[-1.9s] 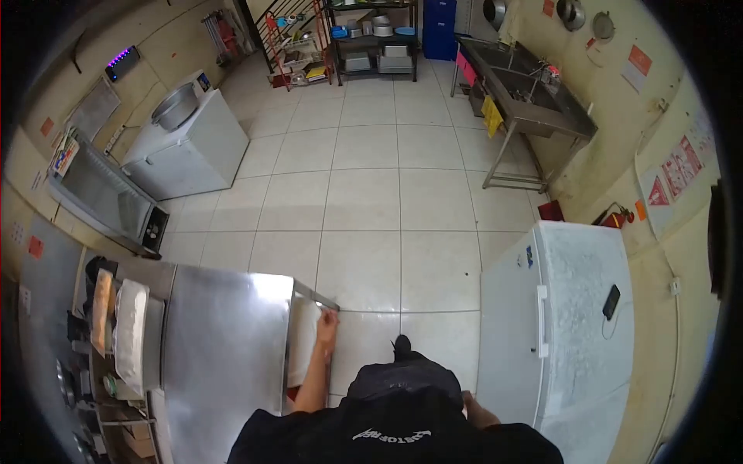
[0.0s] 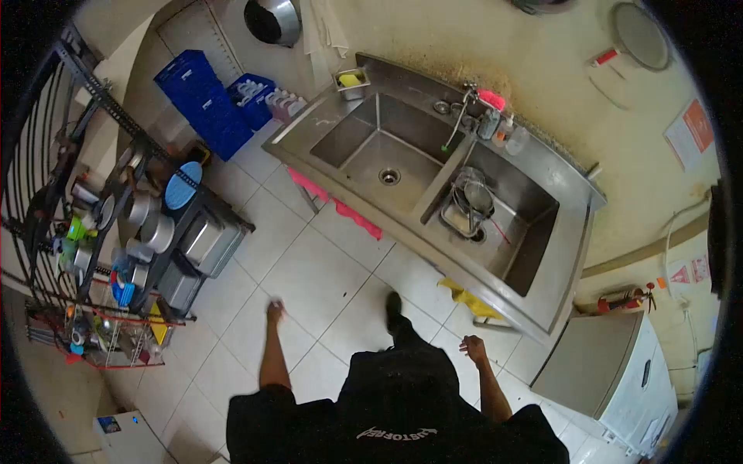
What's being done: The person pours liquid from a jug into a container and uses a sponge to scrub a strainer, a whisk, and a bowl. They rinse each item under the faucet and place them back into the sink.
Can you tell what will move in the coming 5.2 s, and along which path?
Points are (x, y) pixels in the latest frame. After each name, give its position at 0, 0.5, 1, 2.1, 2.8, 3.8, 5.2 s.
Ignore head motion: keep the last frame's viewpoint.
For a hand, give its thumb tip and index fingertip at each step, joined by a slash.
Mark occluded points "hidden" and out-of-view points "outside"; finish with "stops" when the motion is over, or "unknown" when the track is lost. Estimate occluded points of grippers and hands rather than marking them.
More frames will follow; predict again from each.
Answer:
yellow sponge: (349, 80) (349, 80) (357, 77) (401, 128) (471, 217) (431, 141) hidden
long-handled wire strainer: (474, 193) (474, 193) (474, 193) (474, 193) (480, 190) (427, 137) (403, 150)
steel wool and red scouring pad: hidden hidden hidden (353, 79) (353, 79) (353, 79) (369, 83)
left hand: (285, 302)/(282, 302) (351, 111)/(351, 107) (354, 80)/(353, 68) (406, 125)/(403, 122) (479, 198)/(475, 199) (388, 141)/(390, 148) (351, 110)/(354, 113)
right hand: (464, 335)/(461, 341) (418, 161)/(418, 165) (395, 136)/(395, 139) (440, 113)/(446, 122) (478, 202)/(487, 211) (430, 125)/(439, 121) (361, 67)/(364, 67)

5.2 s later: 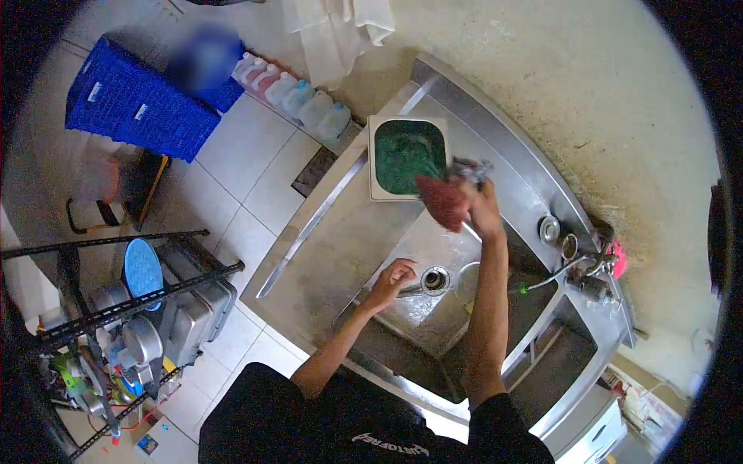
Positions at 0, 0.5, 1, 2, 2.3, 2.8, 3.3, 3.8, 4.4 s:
steel wool and red scouring pad: (454, 191) (468, 136) (455, 133) stops
jug of clear liquid with teal cap: (334, 122) (334, 122) (334, 122) (334, 122) (334, 122) (334, 133) (336, 145) (338, 131) (337, 128)
left hand: (410, 273)/(413, 266) (369, 317)/(376, 309) (339, 339)/(341, 341) (272, 122)/(271, 120) (292, 99)/(288, 91) (333, 125)/(330, 123) (308, 130)/(311, 132) (332, 134)/(330, 129) (301, 102)/(297, 101)
right hand: (456, 177)/(459, 165) (469, 145)/(494, 126) (406, 338)/(408, 335) (298, 186)/(320, 173) (303, 179)/(328, 173) (311, 178)/(333, 176) (310, 186)/(333, 179) (316, 186)/(335, 184) (311, 191)/(336, 186)

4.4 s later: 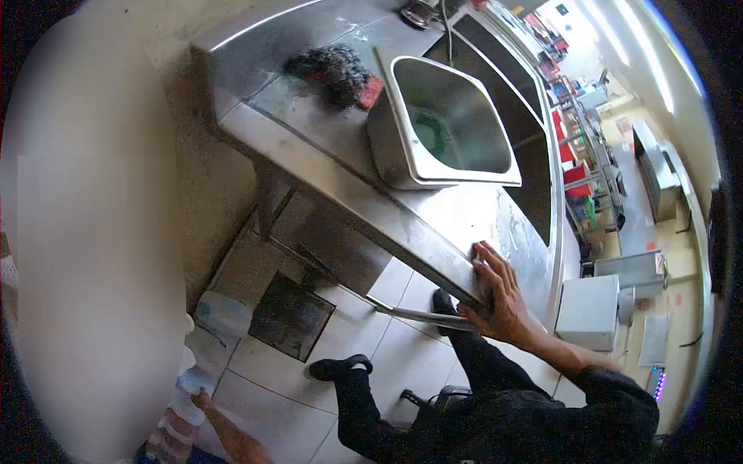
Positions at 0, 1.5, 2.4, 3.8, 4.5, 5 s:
square steel container: (443, 124) (443, 124) (443, 124) (466, 90) (442, 100) (440, 108)
jug of blue detergent: (195, 383) (537, 362) (511, 323) (563, 158) (560, 172) (560, 172)
left hand: (198, 372)/(195, 378) (695, 216)/(683, 188) (660, 143)/(641, 103) (671, 140)/(692, 164) (491, 97)/(471, 100) (445, 113)/(440, 112)
right hand: (466, 305)/(478, 259) (610, 297)/(549, 290) (616, 236)/(551, 250) (490, 97)/(488, 102) (463, 99)/(459, 106) (470, 61)/(462, 52)

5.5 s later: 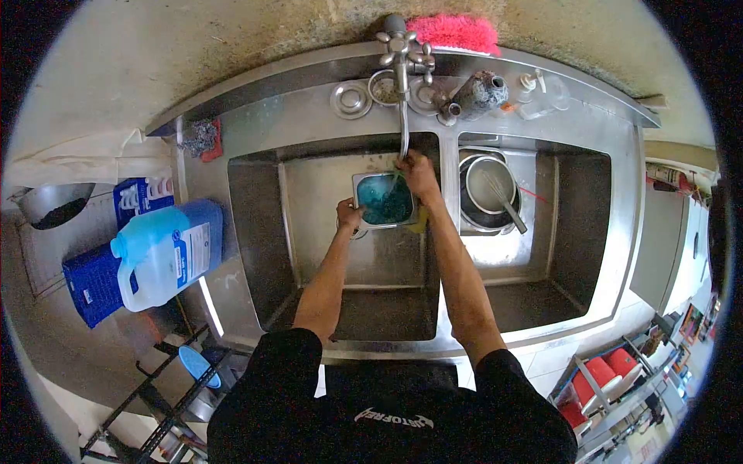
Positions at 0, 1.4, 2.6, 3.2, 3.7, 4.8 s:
square steel container: (385, 200) (383, 198) (387, 199) (388, 198) (387, 201) (327, 187)
left hand: (363, 206)/(362, 203) (388, 178)/(383, 172) (364, 211)/(367, 204) (366, 210)/(367, 208) (367, 213)/(369, 209) (318, 212)/(314, 207)
right hand: (398, 165)/(400, 160) (411, 167)/(402, 160) (405, 188)/(405, 191) (388, 217)/(391, 212) (376, 210)/(390, 199) (398, 220)/(413, 206)

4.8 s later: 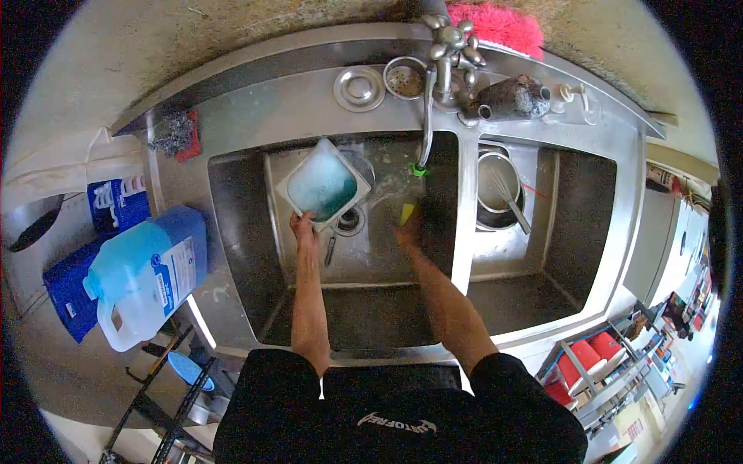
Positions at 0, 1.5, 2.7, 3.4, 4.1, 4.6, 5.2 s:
yellow sponge: (407, 213) hidden (296, 275) (300, 268) (332, 288) (322, 346) (255, 389)
square steel container: (323, 186) (399, 212) stops
long-handled wire strainer: (354, 172) (336, 173) (304, 180) (315, 195) (340, 212) (329, 224) (288, 247)
left hand: (313, 213)/(308, 207) (338, 247)/(335, 232) (307, 245)/(323, 236) (331, 261)/(328, 252) (335, 289)/(347, 293) (329, 312)/(338, 307) (293, 328)/(304, 320)
right hand: (397, 217)/(414, 202) (393, 209)/(402, 203) (321, 279)/(316, 262) (320, 253)/(316, 238) (339, 250)/(350, 242) (332, 272)/(330, 269) (310, 283)/(306, 281)

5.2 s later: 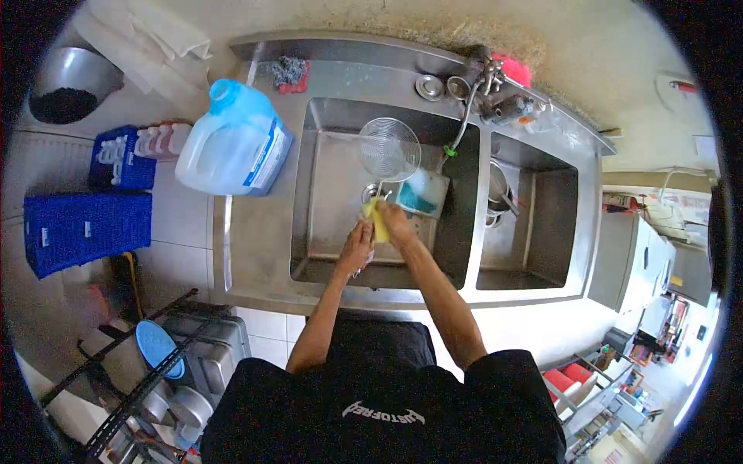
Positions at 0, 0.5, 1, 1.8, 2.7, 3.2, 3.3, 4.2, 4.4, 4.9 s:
yellow sponge: (376, 218) (382, 221) (388, 237) (412, 230) (448, 252) (465, 227) (451, 215) (403, 192) (407, 192) (393, 167)
long-handled wire strainer: (389, 151) (415, 155) (362, 146) (432, 176) (424, 175) (481, 179) (476, 181) (414, 151) (402, 151) (419, 154)
left hand: (371, 223)/(375, 224) (372, 233)/(373, 226) (378, 216)/(382, 221) (436, 245)/(442, 249) (437, 232)/(433, 225) (454, 256)/(453, 259) (448, 259)/(448, 264) (395, 223)/(394, 239) (378, 221)/(375, 228) (368, 233)/(371, 219)
right hand: (380, 200)/(372, 203) (390, 202)/(380, 203) (384, 247)/(378, 247) (413, 244)/(414, 239) (447, 264)/(439, 250) (470, 245)/(480, 223) (457, 233)/(462, 214) (407, 207)/(401, 182) (411, 204)/(406, 182) (401, 188)/(383, 171)

